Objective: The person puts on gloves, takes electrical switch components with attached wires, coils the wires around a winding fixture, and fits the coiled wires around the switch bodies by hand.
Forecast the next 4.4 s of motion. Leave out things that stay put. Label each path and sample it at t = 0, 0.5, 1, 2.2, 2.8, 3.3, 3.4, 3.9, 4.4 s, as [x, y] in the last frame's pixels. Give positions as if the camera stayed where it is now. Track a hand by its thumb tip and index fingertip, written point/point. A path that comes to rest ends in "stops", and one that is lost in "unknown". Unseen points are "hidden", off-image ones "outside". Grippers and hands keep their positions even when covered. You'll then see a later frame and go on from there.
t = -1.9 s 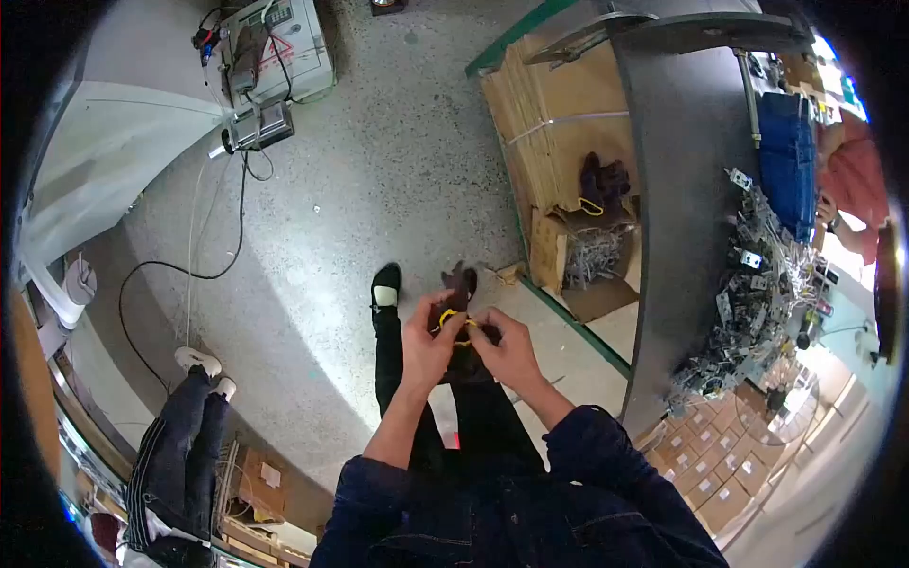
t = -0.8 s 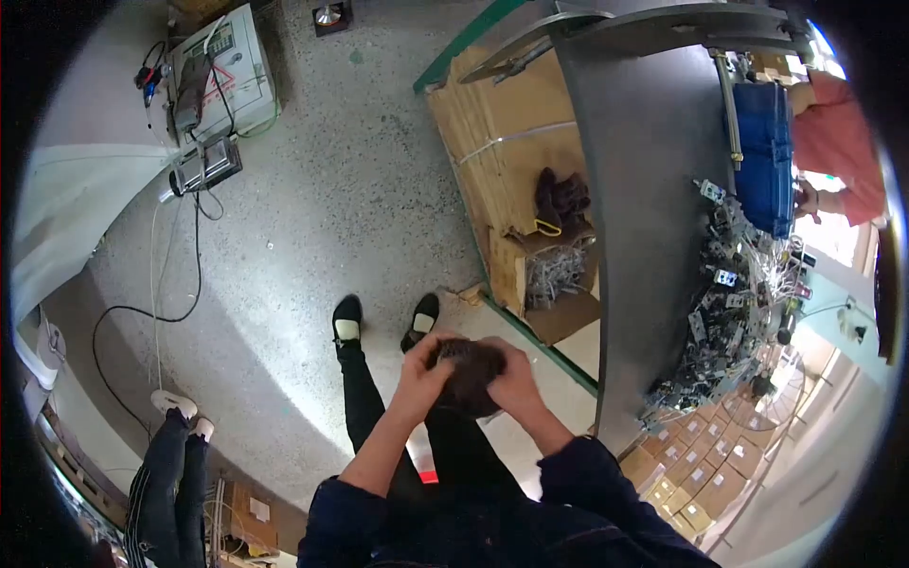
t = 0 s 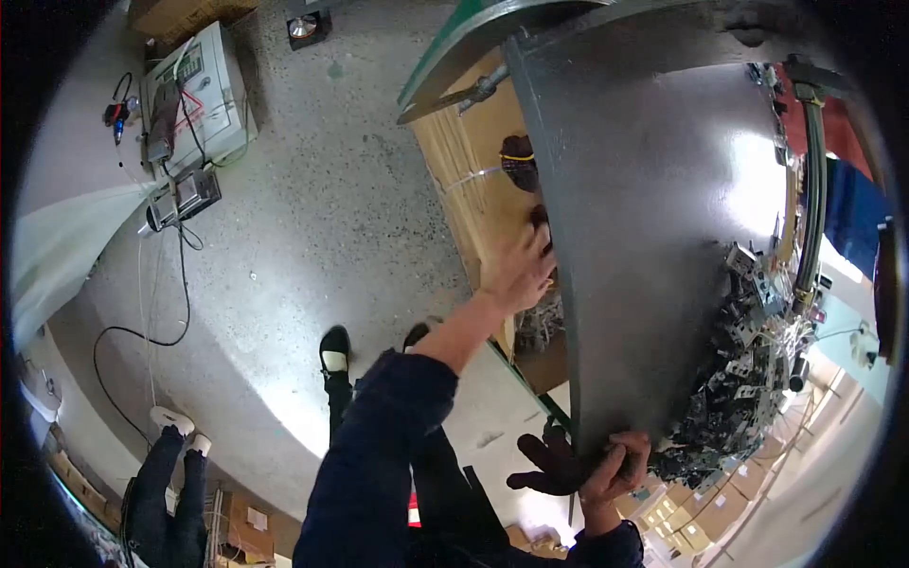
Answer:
left hand: [540, 262]/[543, 239] [421, 391]/[433, 375] [361, 565]/[373, 560] outside outside outside outside outside outside
right hand: [623, 445]/[615, 440] [620, 443]/[618, 442] outside outside outside outside outside outside outside

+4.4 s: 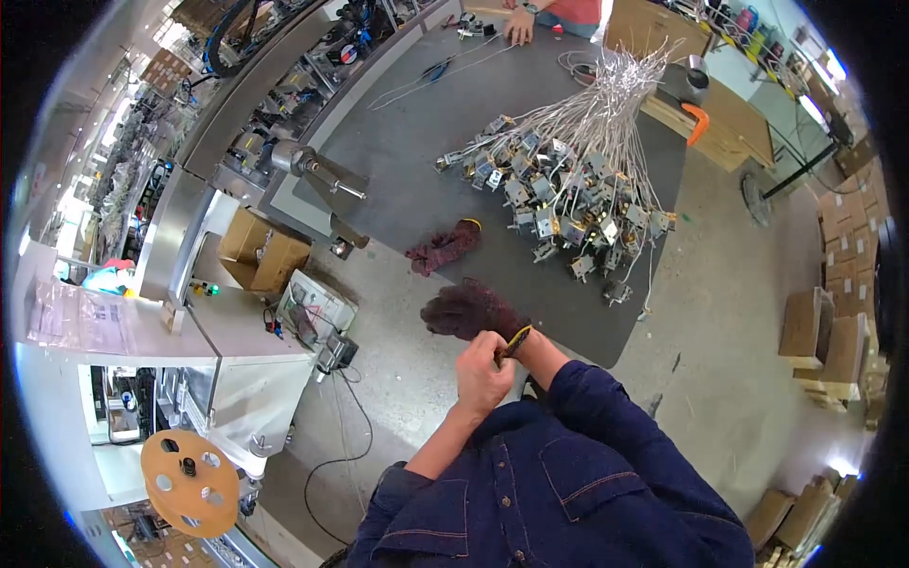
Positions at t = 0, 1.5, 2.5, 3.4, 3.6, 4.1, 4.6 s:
left hand: [503, 356]/[501, 348] [411, 239]/[417, 231] [439, 299]/[453, 287] [511, 269]/[532, 259] [515, 240]/[527, 217] [495, 284]/[500, 257] [489, 314]/[501, 293]
right hand: [472, 284]/[439, 296] [403, 257]/[412, 239] [450, 266]/[452, 257] [434, 283]/[441, 267] [424, 293]/[430, 278] [465, 288]/[469, 265] [476, 292]/[479, 278]

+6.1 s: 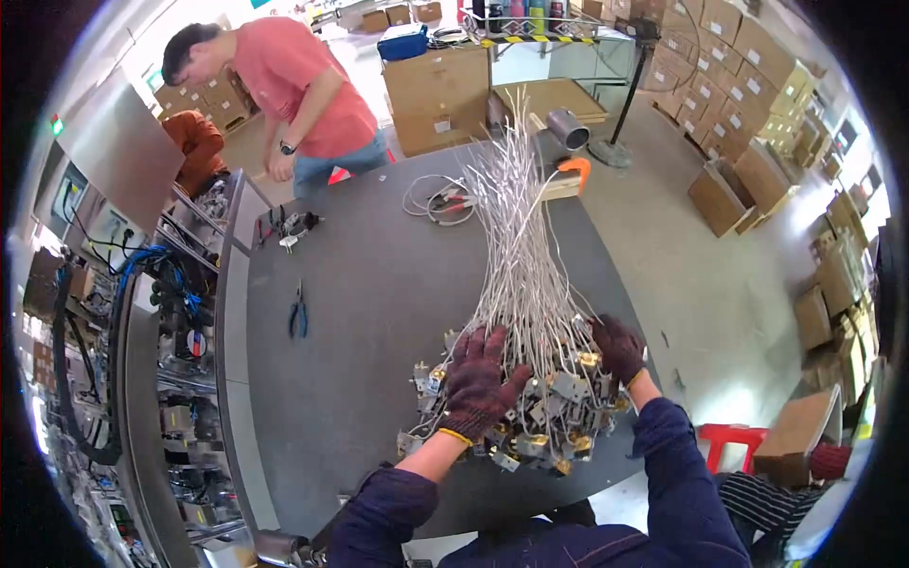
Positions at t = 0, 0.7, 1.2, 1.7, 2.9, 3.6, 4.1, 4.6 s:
bundle of switches with silver wires: [525, 348] [403, 416] [392, 421] [384, 409] [384, 388] stops
metal switch with silver wire: hidden hidden [519, 509] [526, 519] outside outside outside outside
left hand: [525, 370]/[496, 329] [363, 455]/[345, 411] [341, 463]/[315, 430] [434, 511]/[386, 492] outside outside outside outside
right hand: [595, 340]/[593, 324] [457, 422]/[462, 419] [471, 414]/[473, 409] [509, 497]/[505, 492] outside outside outside outside

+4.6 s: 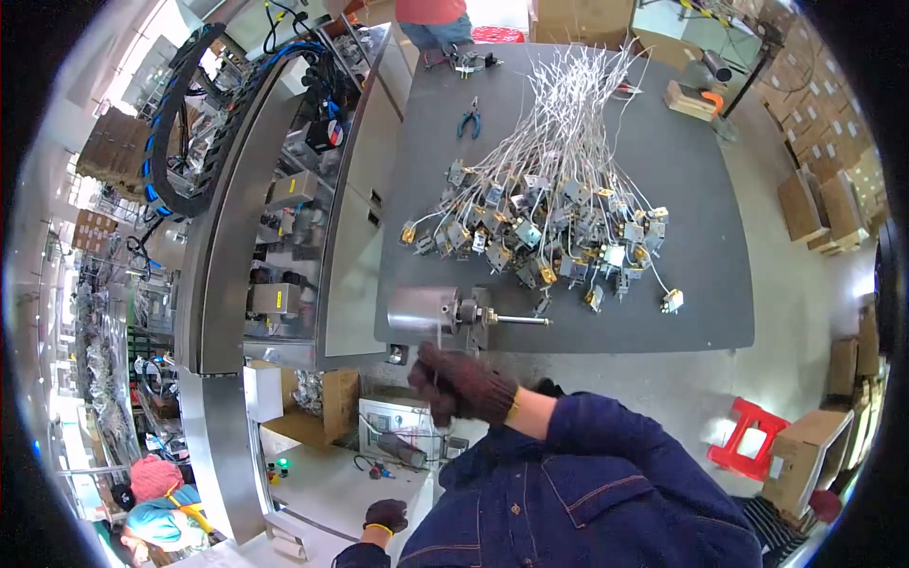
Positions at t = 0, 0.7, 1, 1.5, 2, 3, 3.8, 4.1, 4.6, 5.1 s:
metal switch with silver wire: [395, 513] [415, 508] [419, 502] [386, 506] [432, 459] [466, 417] [501, 405] [496, 411] [460, 405] [299, 397]
left hand: [400, 516]/[402, 510] [420, 512]/[419, 503] [422, 507]/[424, 495] [397, 510]/[401, 499] [437, 466]/[434, 452] [468, 425]/[469, 400] [491, 403]/[491, 380] [498, 422]/[484, 394] [427, 424]/[437, 391] [299, 404]/[299, 395]
right hand: [426, 352]/[418, 389] [514, 286]/[517, 275] [492, 350]/[488, 337] [446, 375]/[442, 390] [520, 331]/[524, 319] [481, 408]/[461, 387] [513, 391]/[508, 370] [511, 397]/[502, 373] [479, 387]/[466, 367] [363, 319]/[357, 298]

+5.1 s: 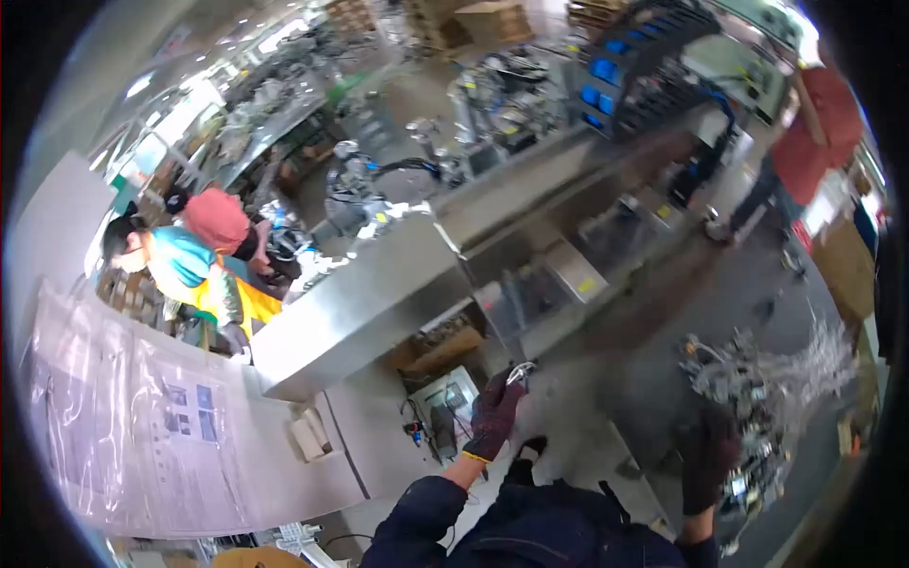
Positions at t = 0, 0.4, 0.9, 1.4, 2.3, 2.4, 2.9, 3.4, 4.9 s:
left hand: [519, 386]/[519, 373] [431, 336]/[426, 329] [423, 334]/[417, 335] [569, 449]/[578, 428] [628, 508]/[646, 494] [637, 513]/[655, 500] [635, 523]/[652, 512] [641, 522]/[649, 508] outside
right hand: [703, 427]/[714, 409] [682, 424]/[702, 403] [687, 416]/[700, 392] [742, 450]/[759, 442] [731, 490]/[743, 472] [736, 491]/[748, 475] [722, 493]/[732, 477] [717, 496]/[733, 476] outside/[545, 561]

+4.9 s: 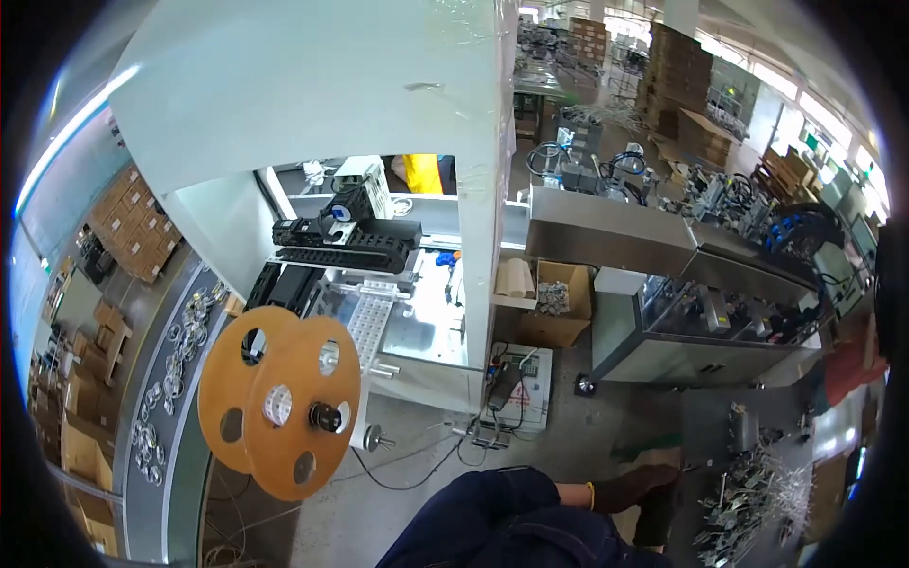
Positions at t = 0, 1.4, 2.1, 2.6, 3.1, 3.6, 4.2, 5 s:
metal switch with silver wire: hidden hidden hidden [739, 513] [735, 489] [643, 446] [560, 389] [730, 441]
steel winding drum with hand crank: [748, 434] [748, 434] [748, 434] [748, 434] [748, 434] [748, 434] [731, 432] [717, 437]
left hand: [673, 466]/[677, 484] outside [724, 476]/[721, 484] [740, 484]/[740, 485] [719, 502]/[723, 495] [573, 438]/[564, 418] [557, 397]/[550, 388] [727, 456]/[730, 453]
right hand: [655, 476]/[653, 465] outside [740, 495]/[733, 503] [753, 512]/[750, 514] [761, 493]/[755, 490] [755, 439]/[742, 440] [727, 484]/[730, 486] [729, 488]/[728, 487]

